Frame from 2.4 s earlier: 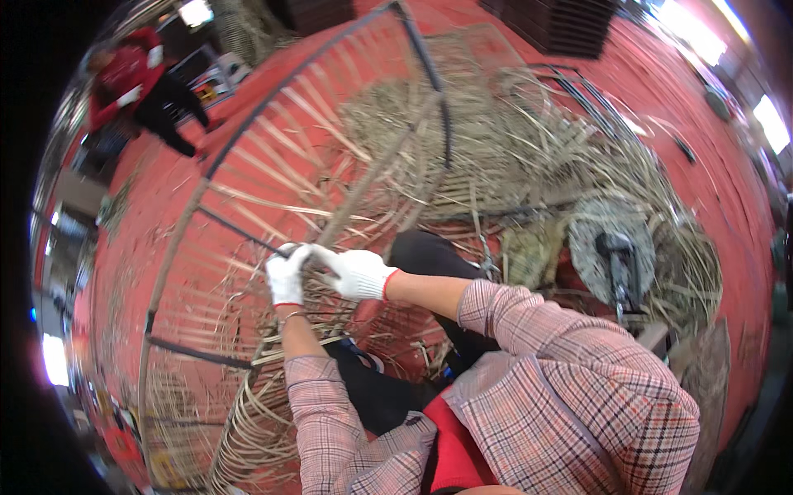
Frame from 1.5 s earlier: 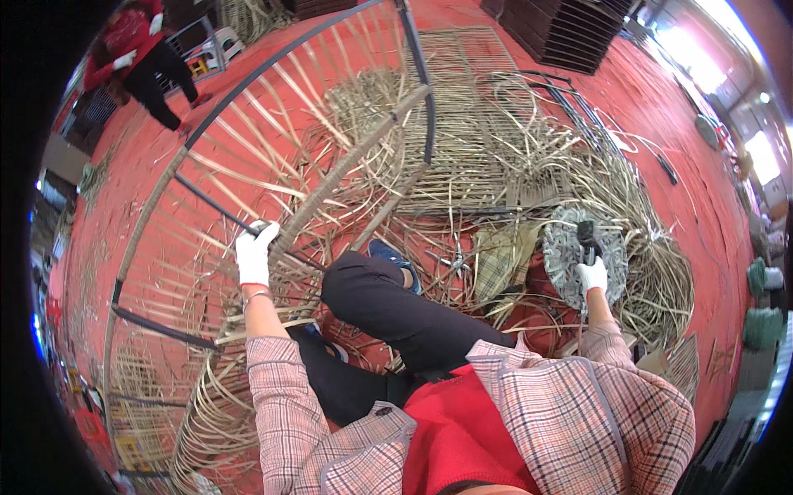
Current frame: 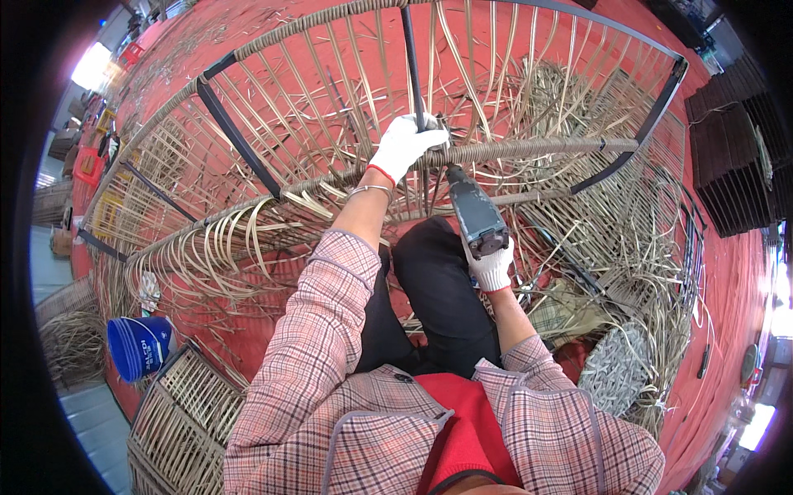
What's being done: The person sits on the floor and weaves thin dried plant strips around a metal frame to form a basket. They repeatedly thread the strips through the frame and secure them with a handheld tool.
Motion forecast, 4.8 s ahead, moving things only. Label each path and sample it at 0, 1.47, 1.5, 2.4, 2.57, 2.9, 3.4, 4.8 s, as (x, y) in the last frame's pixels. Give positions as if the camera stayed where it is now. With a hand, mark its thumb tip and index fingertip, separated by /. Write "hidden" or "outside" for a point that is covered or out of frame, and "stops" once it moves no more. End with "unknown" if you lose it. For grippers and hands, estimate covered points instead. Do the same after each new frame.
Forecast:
metal basket frame with woven strips: (341, 130) (339, 118) (338, 119) (342, 154) (343, 151) (344, 151) (340, 160) (333, 193)
black staple gun: (476, 213) (488, 226) (498, 232) (613, 375) (617, 373) (625, 395) stops
left hand: (443, 133)/(442, 136) (437, 132)/(439, 142) (435, 129)/(437, 142) (446, 195)/(432, 186) (445, 199)/(430, 184) (446, 202)/(427, 180) (440, 199)/(425, 178) (432, 86)/(444, 27)
right hand: (490, 225)/(474, 213) (479, 240)/(495, 217) (486, 244)/(503, 222) (593, 375)/(619, 379) (595, 373)/(618, 378) (618, 313)/(632, 307) (559, 214)/(561, 210) (489, 112)/(497, 112)

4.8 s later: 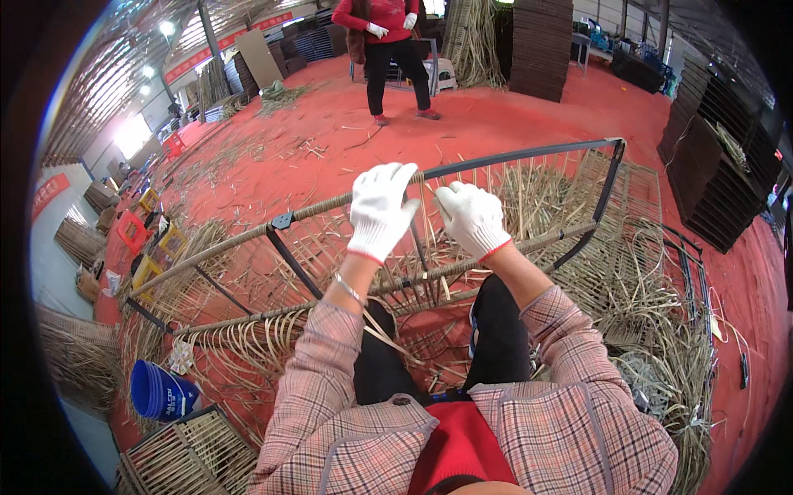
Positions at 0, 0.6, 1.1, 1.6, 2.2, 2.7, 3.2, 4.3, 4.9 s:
long thin weaving strip: (436, 200) (426, 159) (427, 164) (668, 222) (444, 168) (442, 134) (430, 149) (439, 157) (521, 123)
left hand: (412, 196)/(410, 166) (423, 187)/(415, 161) (435, 181)/(426, 168) (426, 169)/(418, 161) (438, 175)/(429, 173) (424, 182)/(430, 167) (434, 183)/(425, 171) (438, 184)/(429, 169) (437, 182)/(435, 167)
right hand: (443, 205)/(448, 205) (417, 149)/(429, 151) (415, 158)/(429, 156) (681, 109)/(685, 100) (439, 184)/(439, 170) (450, 184)/(454, 181) (436, 140)/(441, 138) (425, 149)/(438, 142) (597, 117)/(589, 122)

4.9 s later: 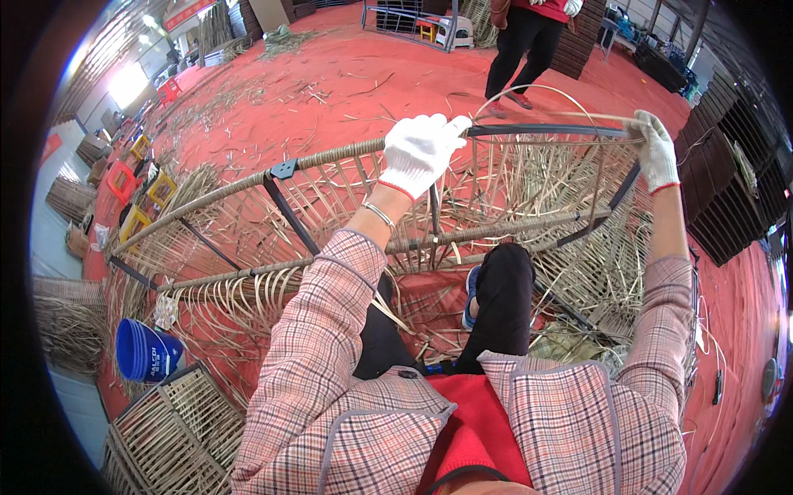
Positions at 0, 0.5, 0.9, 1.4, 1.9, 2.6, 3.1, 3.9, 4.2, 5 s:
metal basket frame with woven strips: (369, 204) (372, 212) (376, 206) (371, 203) (373, 204) (370, 212) (388, 210) (383, 199) stops
long thin weaving strip: (564, 95) (541, 185) (585, 55) (527, 115) (517, 138) (497, 144) (496, 157) (497, 162) (494, 155) (501, 150)
left hand: (463, 142)/(463, 125) (453, 139)/(452, 122) (453, 141)/(451, 124) (451, 142)/(449, 123) (448, 143)/(446, 124) (459, 137)/(451, 124) (452, 132)/(448, 118) (451, 134)/(447, 123) stops
right hand: (640, 108)/(630, 111) (610, 303)/(611, 303) (595, 189)/(604, 154) (451, 153)/(454, 135) (447, 135)/(441, 123) (453, 168)/(457, 174) (448, 180)/(449, 184) (454, 188)/(455, 193) (454, 193)/(456, 199) (460, 204)/(462, 212)

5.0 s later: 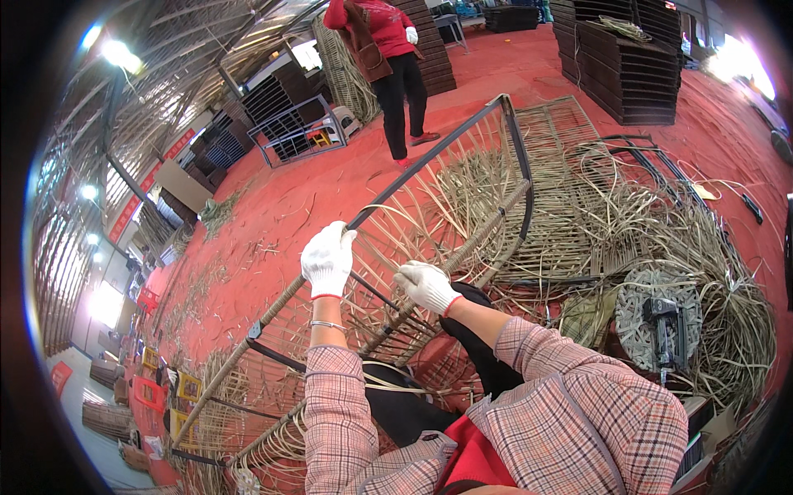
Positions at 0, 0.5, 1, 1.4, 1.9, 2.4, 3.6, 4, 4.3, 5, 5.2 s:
metal basket frame with woven strips: (335, 309) (337, 311) (338, 310) (339, 309) (338, 309) (343, 303) (352, 304) stops
long thin weaving strip: (394, 217) (394, 217) (416, 229) (437, 278) (437, 287) (431, 277) (418, 268) (409, 263) stops
right hand: (395, 277)/(404, 280) (408, 285)/(414, 288) (448, 304)/(455, 307) (521, 322)/(526, 324) (529, 346)/(531, 346) (544, 237)/(537, 231) (497, 89)/(492, 96) (502, 85)/(495, 86) (509, 83)/(501, 89) (501, 88)/(494, 92) (503, 87)/(494, 92)

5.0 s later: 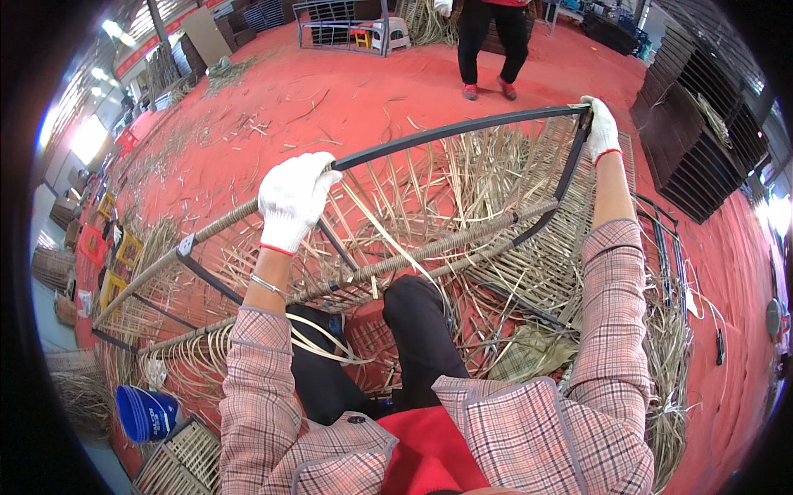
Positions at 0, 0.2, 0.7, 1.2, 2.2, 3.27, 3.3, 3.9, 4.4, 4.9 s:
long thin weaving strip: (387, 235) (385, 234) (389, 239) (385, 237) (393, 245) (398, 253) (396, 250) (387, 240) stops
right hand: (590, 98)/(580, 96) (592, 98)/(580, 95) (594, 99)/(586, 90) (591, 96)/(580, 92) (596, 97)/(587, 91) (581, 94)/(572, 95) (581, 95)/(572, 93) (601, 98)/(583, 99) (596, 95)/(572, 99) (606, 99)/(593, 94)

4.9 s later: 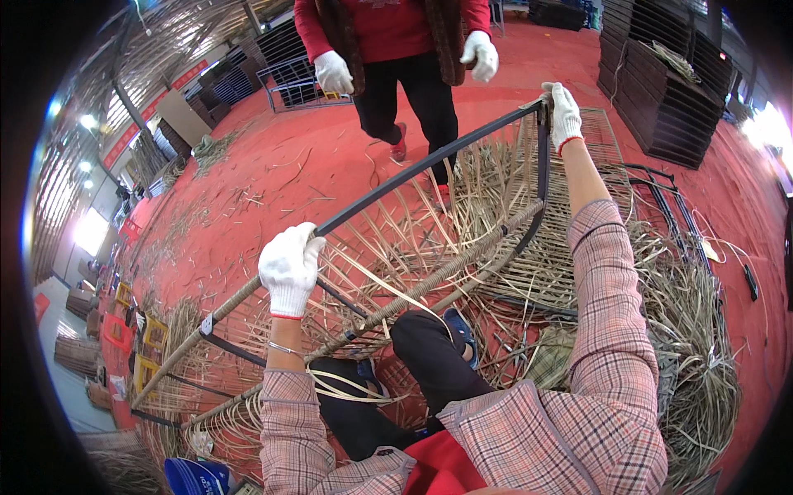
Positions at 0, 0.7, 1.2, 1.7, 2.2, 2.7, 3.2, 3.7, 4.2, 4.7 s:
metal basket frame with woven strips: (310, 304) (311, 309) (306, 324) (321, 354) (341, 363) (335, 367) (339, 358) (345, 355) stops
long thin weaving strip: (378, 281) (381, 283) (385, 287) (387, 332) hidden hidden hidden hidden hidden hidden
left hand: (318, 241)/(310, 229) (318, 242)/(309, 228) (333, 251)/(325, 243) (369, 312)/(351, 311) (411, 344)/(402, 341) (407, 346)/(403, 342) (414, 341)/(410, 335) stops
right hand: (556, 84)/(542, 85) (554, 121)/(549, 114) (561, 117)/(554, 110) (566, 121)/(564, 105) (565, 187)/(563, 188) (566, 192)/(570, 194) (562, 192)/(575, 196) (569, 188)/(579, 190) (569, 188)/(580, 189) (566, 193)/(575, 194)

